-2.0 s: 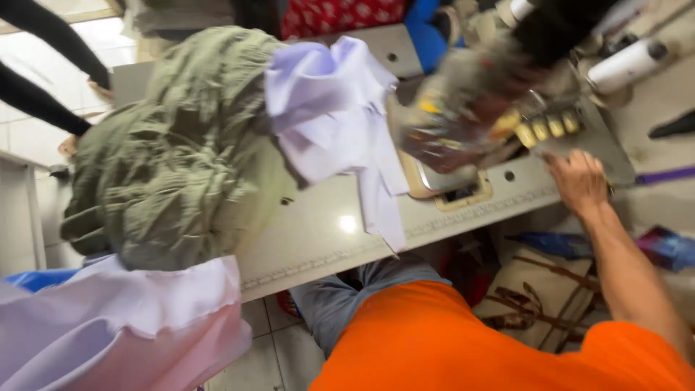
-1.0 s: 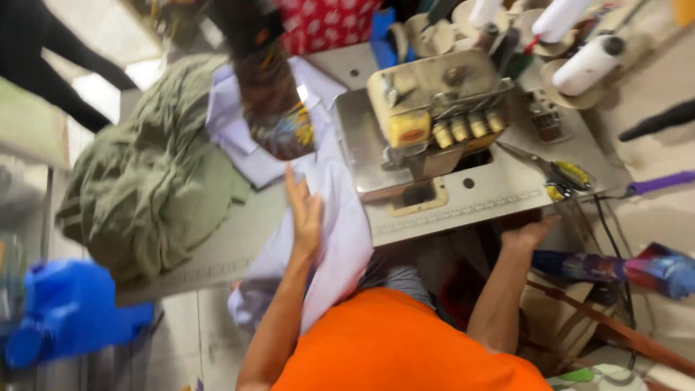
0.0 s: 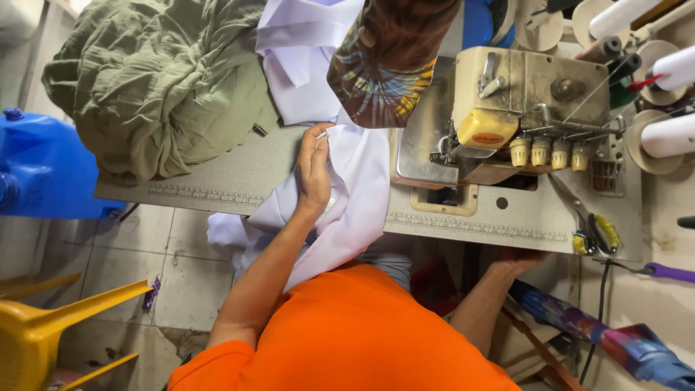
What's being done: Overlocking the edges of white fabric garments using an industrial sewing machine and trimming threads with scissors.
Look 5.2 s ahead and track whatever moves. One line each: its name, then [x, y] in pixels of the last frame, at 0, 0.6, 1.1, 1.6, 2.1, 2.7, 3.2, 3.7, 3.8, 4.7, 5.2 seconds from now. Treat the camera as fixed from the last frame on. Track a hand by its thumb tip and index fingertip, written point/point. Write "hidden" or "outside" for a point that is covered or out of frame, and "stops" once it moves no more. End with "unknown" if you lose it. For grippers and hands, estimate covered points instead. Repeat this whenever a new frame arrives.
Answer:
white fabric garment: [331, 212] [362, 214] [441, 264] [393, 241] [412, 239] [391, 247] [413, 233] [409, 224] [412, 224] [380, 205] [365, 202]
left hand: [320, 140]/[330, 125] [356, 143]/[345, 126] [458, 206]/[466, 183] [429, 169]/[435, 158] [421, 181]/[415, 176] [372, 195]/[372, 195] [470, 175]/[463, 176] [441, 142]/[437, 145] [429, 127]/[424, 127] [356, 182]/[358, 182] [330, 153]/[325, 154]
right hand: [562, 224]/[543, 216] [553, 280]/[538, 276] [469, 234]/[461, 203] [437, 176]/[437, 180] [480, 187]/[473, 189] [420, 234]/[421, 241] [457, 220]/[461, 211] [456, 207]/[459, 185] [455, 206]/[459, 186] [453, 199]/[463, 187] [455, 200]/[464, 189]

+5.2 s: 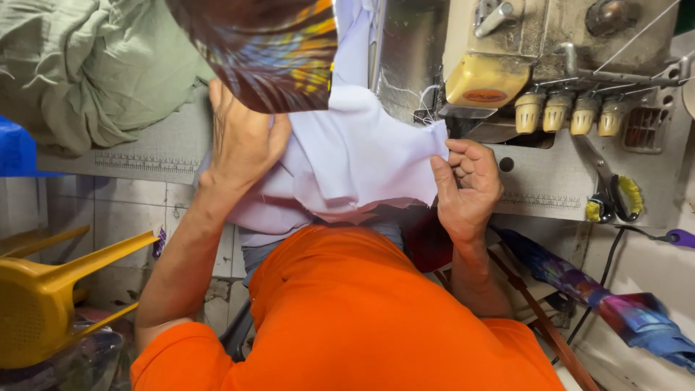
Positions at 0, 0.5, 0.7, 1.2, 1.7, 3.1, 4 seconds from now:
white fabric garment: [326, 163] [307, 149] [301, 152] [282, 245] [263, 179] [290, 151] [258, 162]
left hand: [278, 101]/[270, 103] [414, 212]/[390, 166] [388, 181]/[386, 169] [339, 177]/[349, 183] [363, 211]/[321, 209] [240, 80]/[251, 75] [416, 139]/[402, 141]
right hand: [440, 158]/[452, 144] [427, 164]/[429, 142] [412, 159]/[414, 139] [374, 189]/[378, 163] [354, 63]/[372, 84] [432, 130]/[433, 126] [405, 164]/[406, 163]

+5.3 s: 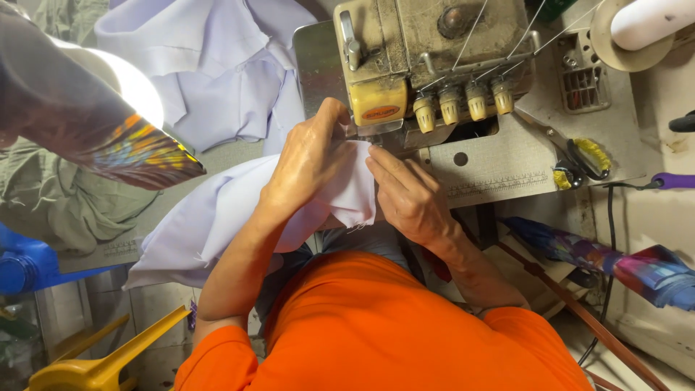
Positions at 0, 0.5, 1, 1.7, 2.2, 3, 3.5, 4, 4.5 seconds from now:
white fabric garment: [239, 212] [237, 215] [236, 212] [234, 209] [251, 199] [247, 194] [243, 189] [239, 188] [230, 192]
left hand: [346, 148]/[346, 123] [349, 138]/[346, 106] [349, 134]/[347, 102] [342, 136]/[342, 121] [373, 186]/[374, 184] [363, 179]/[370, 173] [359, 175]/[368, 169] [356, 165]/[363, 162] [348, 165]/[356, 160]
right hand: [383, 173]/[364, 161] [397, 169]/[377, 160] [399, 169]/[378, 159] [398, 168]/[376, 158] [393, 184]/[379, 182] [385, 167]/[372, 164] [395, 169]/[371, 163] [395, 164]/[370, 157] [394, 161]/[367, 153]

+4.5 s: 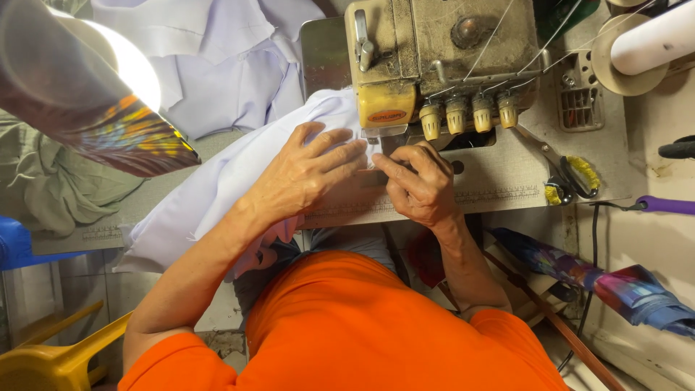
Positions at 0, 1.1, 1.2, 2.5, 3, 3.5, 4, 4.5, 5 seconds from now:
white fabric garment: [230, 185] [224, 194] [222, 195] [270, 212] [274, 219] [267, 243] [247, 242] [247, 239] [243, 237]
yellow-handled scissors: [559, 169] [556, 170] [558, 168] [385, 219] [372, 203] [383, 216] [380, 181] [358, 201] [393, 233]
left hand: [353, 166]/[361, 162] [342, 137]/[358, 133] [342, 136]/[358, 131] [289, 133]/[285, 140] [290, 138]/[288, 145] [318, 167]/[311, 180] [310, 181]/[311, 177] [343, 205]/[324, 176] [315, 197]/[307, 152]
right hand: [399, 166]/[373, 156] [567, 194]/[582, 165] [567, 194]/[586, 162] [404, 234]/[373, 208] [383, 215]/[363, 194] [354, 210]/[388, 177] [351, 191]/[381, 153] [344, 197]/[369, 159] [402, 262]/[387, 215]

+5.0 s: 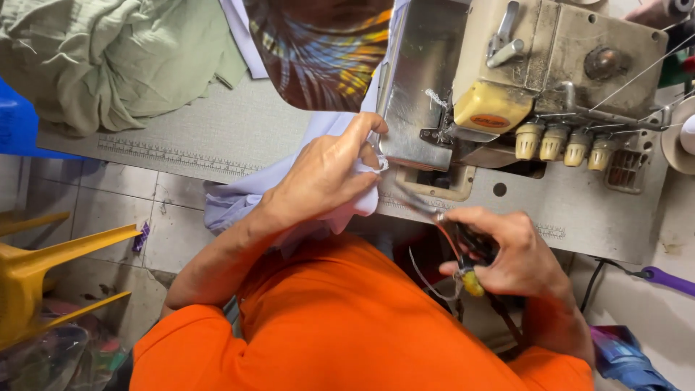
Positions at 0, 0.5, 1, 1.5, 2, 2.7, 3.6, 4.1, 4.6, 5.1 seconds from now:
white fabric garment: [288, 195] [287, 196] [306, 190] [269, 165] [217, 129] [239, 84] [245, 147] [285, 171] [314, 168] [310, 162]
yellow-handled scissors: [454, 237] [445, 232] [488, 238] [581, 222] [572, 218] stops
left hand: [369, 178]/[383, 130] [374, 183]/[391, 136] [359, 134]/[347, 113] unknown
right hand: [438, 266]/[440, 217] [442, 267]/[439, 223] [490, 273]/[488, 229] [559, 218]/[584, 232] [374, 232]/[379, 201] [261, 130]/[269, 134] [326, 147]/[333, 107] [365, 135]/[350, 151] [404, 151]/[392, 158] [411, 159]/[399, 166]

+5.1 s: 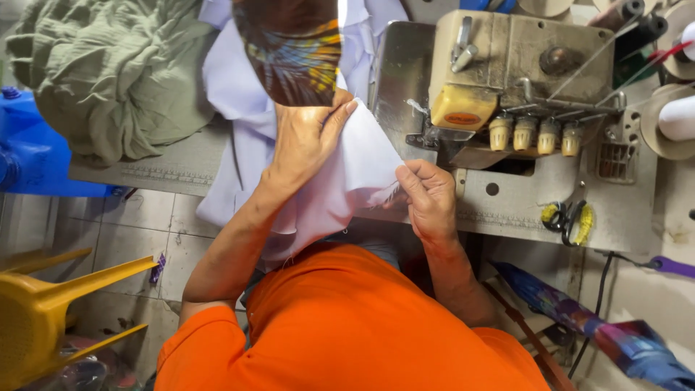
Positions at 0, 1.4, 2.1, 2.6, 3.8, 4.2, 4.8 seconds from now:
white fabric garment: [304, 174] [319, 152] [329, 146] [329, 144] [307, 158] [306, 155] [331, 135]
left hand: [353, 101]/[358, 106] [411, 188]/[431, 160] [422, 178]/[430, 148] [425, 178]/[430, 147] [415, 174]/[432, 157] [403, 188]/[424, 176] [403, 184]/[432, 172]
right hand: [396, 165]/[387, 172] [402, 219]/[401, 228] [410, 208]/[408, 218] [411, 203]/[411, 214] [431, 178]/[425, 192] [427, 181]/[419, 197] [425, 179]/[419, 200]

